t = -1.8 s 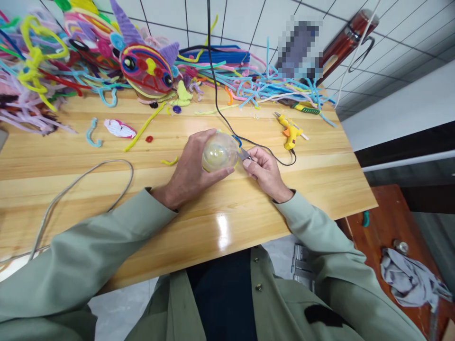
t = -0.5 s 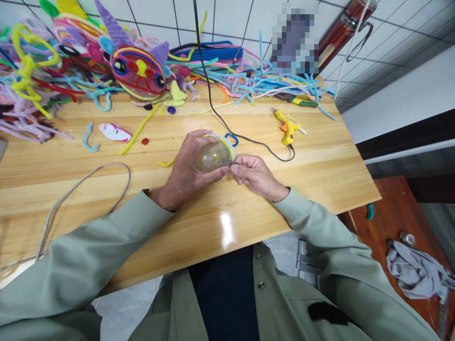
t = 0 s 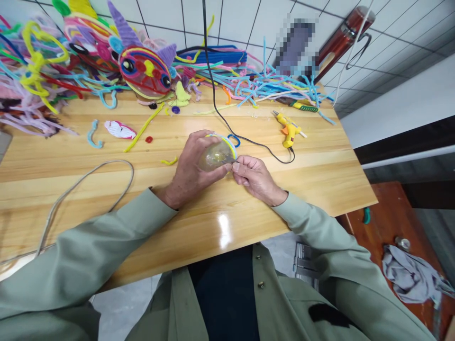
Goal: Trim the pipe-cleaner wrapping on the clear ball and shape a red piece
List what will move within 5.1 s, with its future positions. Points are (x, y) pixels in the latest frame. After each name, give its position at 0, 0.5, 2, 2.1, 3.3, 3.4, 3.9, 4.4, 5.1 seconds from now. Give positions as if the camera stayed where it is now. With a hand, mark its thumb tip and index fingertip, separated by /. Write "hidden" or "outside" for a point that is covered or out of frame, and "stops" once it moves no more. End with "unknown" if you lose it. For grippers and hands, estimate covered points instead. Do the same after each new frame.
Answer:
small black thread snips: (233, 162) (233, 162) (245, 162) (245, 164) (244, 168) (245, 168) (246, 165) (236, 166) (233, 164)
left hand: (230, 167)/(221, 142) (231, 171)/(219, 139) (236, 172)/(222, 138) (237, 173)/(223, 140) (238, 174)/(225, 140) (239, 175)/(226, 140) (238, 175)/(224, 141) (237, 178)/(221, 136) (233, 168)/(219, 139)

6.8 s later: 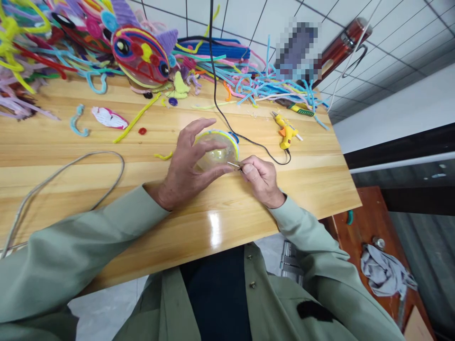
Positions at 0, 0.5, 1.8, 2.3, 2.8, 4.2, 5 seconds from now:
clear ball with pipe-cleaner rim: (216, 152) (220, 147) (218, 145) (221, 149) (219, 151) (224, 155) (224, 153)
small black thread snips: (238, 167) (250, 160) (248, 150) (237, 160) (235, 161) (245, 161) (257, 149)
left hand: (229, 171)/(226, 147) (196, 128)/(194, 146) (222, 163)/(216, 124) (231, 179)/(218, 130) (232, 176)/(224, 133) (236, 173)/(230, 138) (228, 170)/(228, 136)
right hand: (243, 165)/(239, 176) (254, 155)/(248, 170) (244, 153)/(247, 164) (233, 162)/(243, 175) (232, 164)/(243, 177) (239, 159)/(240, 163) (251, 150)/(253, 158)

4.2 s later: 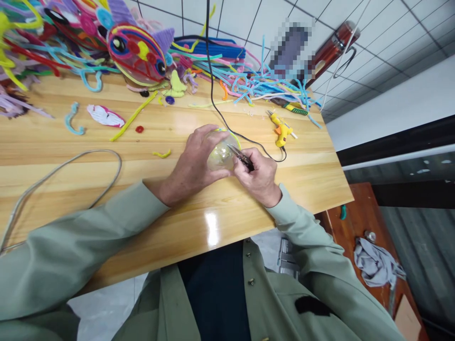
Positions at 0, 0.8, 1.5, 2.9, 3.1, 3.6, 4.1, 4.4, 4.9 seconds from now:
small black thread snips: (242, 158) (254, 146) (239, 161) (236, 160) (234, 159) (236, 154) (247, 147) (248, 147) (260, 145)
left hand: (234, 171)/(227, 135) (226, 168)/(226, 133) (222, 168)/(229, 133) (229, 166)/(225, 133) (227, 164)/(225, 134) (228, 162)/(222, 134) (227, 159)/(221, 135) (227, 160)/(223, 132) (230, 176)/(222, 130)
right hand: (237, 156)/(238, 160) (248, 147)/(250, 155) (236, 164)/(247, 169) (234, 163)/(244, 168) (233, 162)/(242, 168) (235, 155)/(245, 164) (238, 153)/(240, 150) (237, 152)/(240, 148) (265, 140)/(250, 145)

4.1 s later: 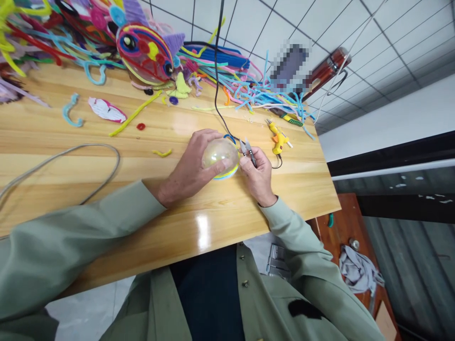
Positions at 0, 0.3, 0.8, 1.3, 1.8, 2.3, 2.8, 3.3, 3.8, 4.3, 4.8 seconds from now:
clear ball with pipe-cleaner rim: (220, 158) (221, 156) (223, 158) (226, 157) (220, 146) (216, 146) (218, 149) (211, 148) (215, 146) stops
small black thread snips: (248, 152) (249, 152) (259, 151) (262, 155) (264, 159) (267, 164) (257, 161) (248, 159) (233, 156) stops
left hand: (227, 162)/(223, 139) (228, 164)/(225, 136) (229, 179)/(224, 134) (232, 188)/(224, 135) (209, 137)/(214, 125) (214, 148)/(210, 125) (219, 157)/(225, 139) (223, 159)/(221, 134) (227, 170)/(218, 125) (227, 167)/(222, 129) (227, 166)/(224, 133)
right hand: (239, 157)/(240, 154) (238, 156)/(240, 152) (265, 147)/(249, 151) (233, 168)/(234, 139) (230, 155)/(222, 128) (233, 147)/(221, 132) (238, 148)/(229, 137) (249, 159)/(246, 166) (230, 158)/(233, 167) (229, 158)/(231, 170) (229, 158)/(232, 171)

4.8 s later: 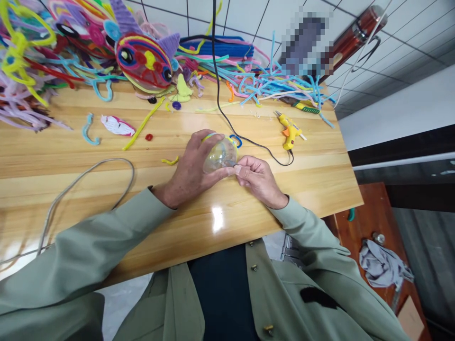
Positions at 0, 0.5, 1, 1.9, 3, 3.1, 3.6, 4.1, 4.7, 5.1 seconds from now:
left hand: (232, 172)/(227, 139) (234, 171)/(227, 137) (234, 175)/(227, 138) (235, 177)/(222, 137) (232, 177)/(222, 133) (234, 180)/(223, 135) (235, 175)/(226, 138) (238, 178)/(229, 139) (235, 180)/(222, 135) (233, 182)/(233, 138)

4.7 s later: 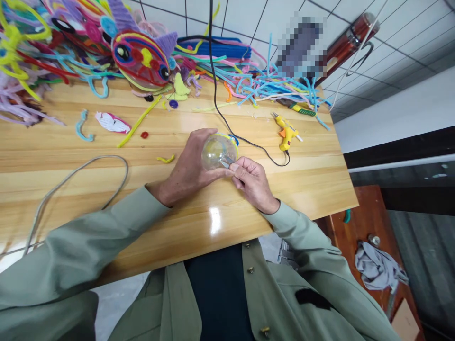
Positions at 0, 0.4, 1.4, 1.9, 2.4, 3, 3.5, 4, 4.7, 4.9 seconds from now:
left hand: (231, 179)/(218, 134) (229, 181)/(229, 137) (234, 170)/(231, 142) (236, 172)/(229, 141) (236, 172)/(226, 140) (234, 170)/(226, 142) (234, 171)/(226, 143) (234, 171)/(223, 142) (233, 184)/(226, 139) (233, 177)/(226, 138)

